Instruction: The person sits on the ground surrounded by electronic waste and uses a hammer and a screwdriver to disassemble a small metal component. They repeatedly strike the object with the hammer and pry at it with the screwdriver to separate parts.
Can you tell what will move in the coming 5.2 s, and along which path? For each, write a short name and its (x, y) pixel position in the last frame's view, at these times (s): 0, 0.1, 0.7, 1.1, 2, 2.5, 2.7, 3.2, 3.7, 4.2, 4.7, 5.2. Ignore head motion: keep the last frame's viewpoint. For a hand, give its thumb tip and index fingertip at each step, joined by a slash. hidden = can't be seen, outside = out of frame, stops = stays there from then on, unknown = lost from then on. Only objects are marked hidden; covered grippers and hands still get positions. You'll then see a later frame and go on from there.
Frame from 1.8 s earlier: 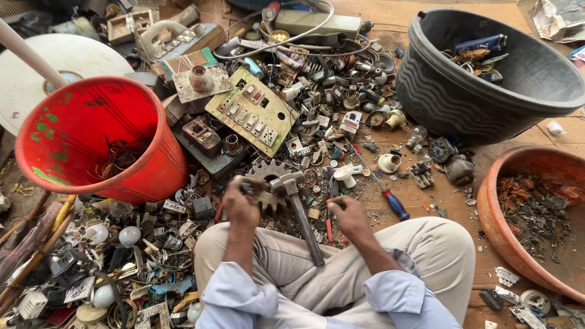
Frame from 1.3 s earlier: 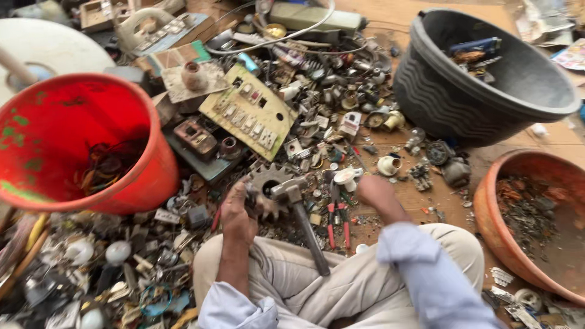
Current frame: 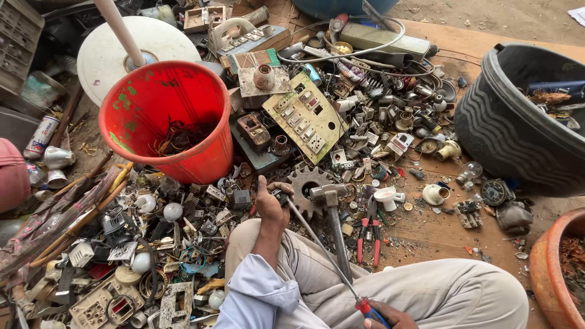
long screwdriver with blue and red handle: (340, 272) (340, 272) (339, 272) (342, 272) (341, 272) (345, 265) (350, 264) (357, 258) (358, 254) (350, 265) (356, 254) (355, 265)
left hand: (256, 177)/(283, 190) (257, 177)/(283, 189) (258, 176)/(283, 189) (267, 175)/(291, 193) (277, 175)/(292, 194) (269, 177)/(286, 193) (264, 175)/(287, 191) (270, 175)/(292, 194) stops
right hand: (366, 322)/(363, 302) (366, 321)/(363, 303) (367, 321)/(362, 302) (379, 320)/(369, 310) (368, 319)/(366, 303) (381, 305)/(382, 277) (406, 297)/(387, 285) (391, 302)/(392, 280) (389, 290)/(398, 270) (398, 293)/(383, 303) (393, 286)/(398, 278) (402, 293)/(384, 302)

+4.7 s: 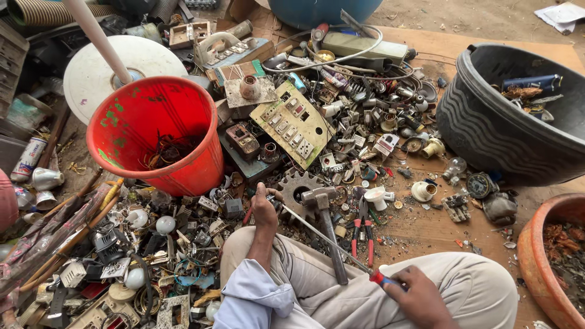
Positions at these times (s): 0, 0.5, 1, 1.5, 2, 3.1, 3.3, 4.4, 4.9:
long screwdriver with blue and red handle: (349, 256) (349, 266) (353, 249) (358, 244) (362, 241) (360, 244) (359, 251) (364, 236) (366, 239)
left hand: (256, 184)/(279, 196) (258, 182)/(282, 196) (260, 182)/(282, 196) (262, 184)/(284, 195) (271, 183)/(288, 197) (266, 184)/(287, 196) stops
right hand: (386, 284)/(391, 276) (395, 290)/(378, 301) (386, 279)/(394, 267) (380, 270)/(385, 247) (383, 262)/(383, 249) (366, 251)/(370, 255) (362, 255)/(367, 253) (361, 235)/(366, 233) (416, 270)/(418, 256)

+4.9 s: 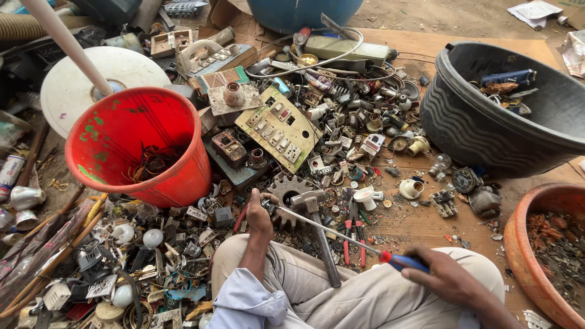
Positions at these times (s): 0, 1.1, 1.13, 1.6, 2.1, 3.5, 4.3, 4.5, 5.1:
long screwdriver with blue and red handle: (354, 241) (351, 250) (350, 251) (337, 277) (341, 273) (345, 254) (342, 261) (341, 271) (359, 252)
left hand: (251, 189)/(274, 199) (247, 188)/(270, 201) (246, 189)/(269, 200) (246, 188)/(269, 200) (250, 189)/(276, 203) (243, 190)/(266, 202) (242, 192)/(263, 200) (246, 189)/(266, 200) (266, 191)/(271, 195)
right hand: (404, 271)/(406, 256) (380, 287)/(384, 267) (383, 284)/(386, 265) (381, 291)/(364, 305) (380, 320)/(376, 295) (384, 292)/(388, 281) (385, 285)/(380, 272) (384, 300)/(376, 295) (374, 294)/(371, 289)

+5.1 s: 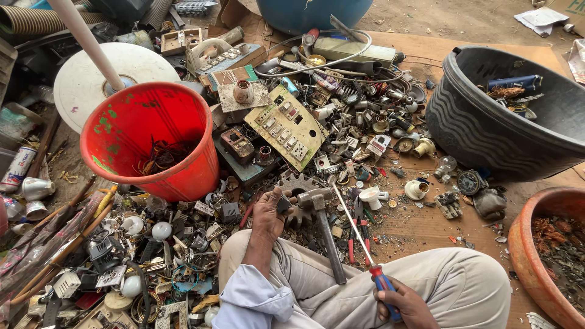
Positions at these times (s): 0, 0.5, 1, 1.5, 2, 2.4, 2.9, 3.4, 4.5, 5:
small dark metal component: (282, 205) (291, 201) (274, 205) hidden hidden hidden (293, 223) (283, 221) stops
long screwdriver with blue and red handle: (366, 251) (362, 231) (328, 265) (391, 255) (389, 260) (389, 261) (349, 296) (337, 302) (326, 300) (332, 300)
metal hammer: (325, 232) (325, 232) (325, 232) (325, 232) (341, 211) (357, 219) stops
left hand: (275, 187)/(280, 192) (288, 208)/(285, 195) (266, 195)/(265, 188) (312, 230)/(308, 229) (328, 245)/(329, 245) (344, 248)/(339, 239) (283, 210)/(292, 210) (259, 202)/(285, 212) (261, 205)/(277, 217) (262, 202)/(281, 216)
right hand: (380, 294)/(377, 288) (370, 270)/(370, 263) (351, 321)/(352, 302) (391, 305)/(387, 295) (392, 306)/(386, 299) (393, 308)/(386, 299) outside outside outside/(352, 328) outside/(360, 320)

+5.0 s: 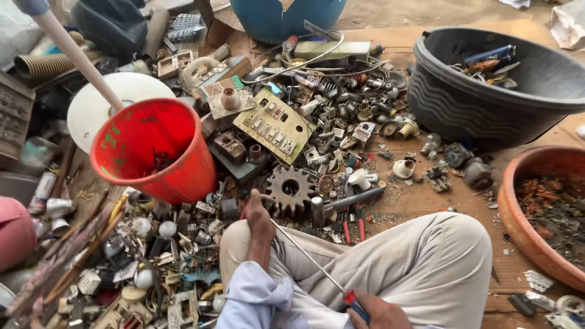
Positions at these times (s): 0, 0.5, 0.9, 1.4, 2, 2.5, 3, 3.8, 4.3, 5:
small dark metal component: (268, 204) (271, 198) (273, 195) (275, 194) (271, 182) (271, 182) (275, 187) (269, 188) stops
long screwdriver with blue and red handle: (324, 272) (330, 261) (343, 240) (315, 190) (322, 196) (326, 227) (329, 224) (329, 248) (331, 251) (331, 254)
left hand: (251, 189)/(270, 200) (260, 191)/(272, 184) (260, 185)/(270, 187) (268, 189)/(274, 182) (256, 176)/(272, 171) (256, 170)/(273, 168) (272, 173)/(270, 173) (265, 174)/(269, 171) (246, 172)/(267, 177) (245, 172)/(272, 179)
right hand: (352, 312)/(353, 288) (364, 301)/(356, 295) (367, 280)/(362, 273) (331, 211)/(334, 200) (342, 228)/(342, 225) (351, 265)/(347, 251) (351, 258)/(348, 249) (357, 291)/(353, 272) (358, 293)/(353, 275) (361, 294)/(356, 277)

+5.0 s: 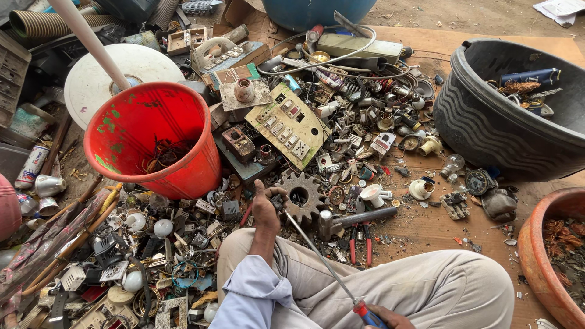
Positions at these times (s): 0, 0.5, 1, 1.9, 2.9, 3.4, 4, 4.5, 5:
left hand: (254, 183)/(282, 193) (253, 182)/(273, 194) (261, 180)/(277, 194) (262, 183)/(281, 194) (262, 185)/(281, 197) (267, 185)/(284, 198) stops
right hand: (364, 326)/(359, 304) (361, 321)/(360, 300) (363, 314)/(369, 290) (369, 296)/(377, 274) (341, 287)/(346, 301) (336, 294)/(346, 291) stops

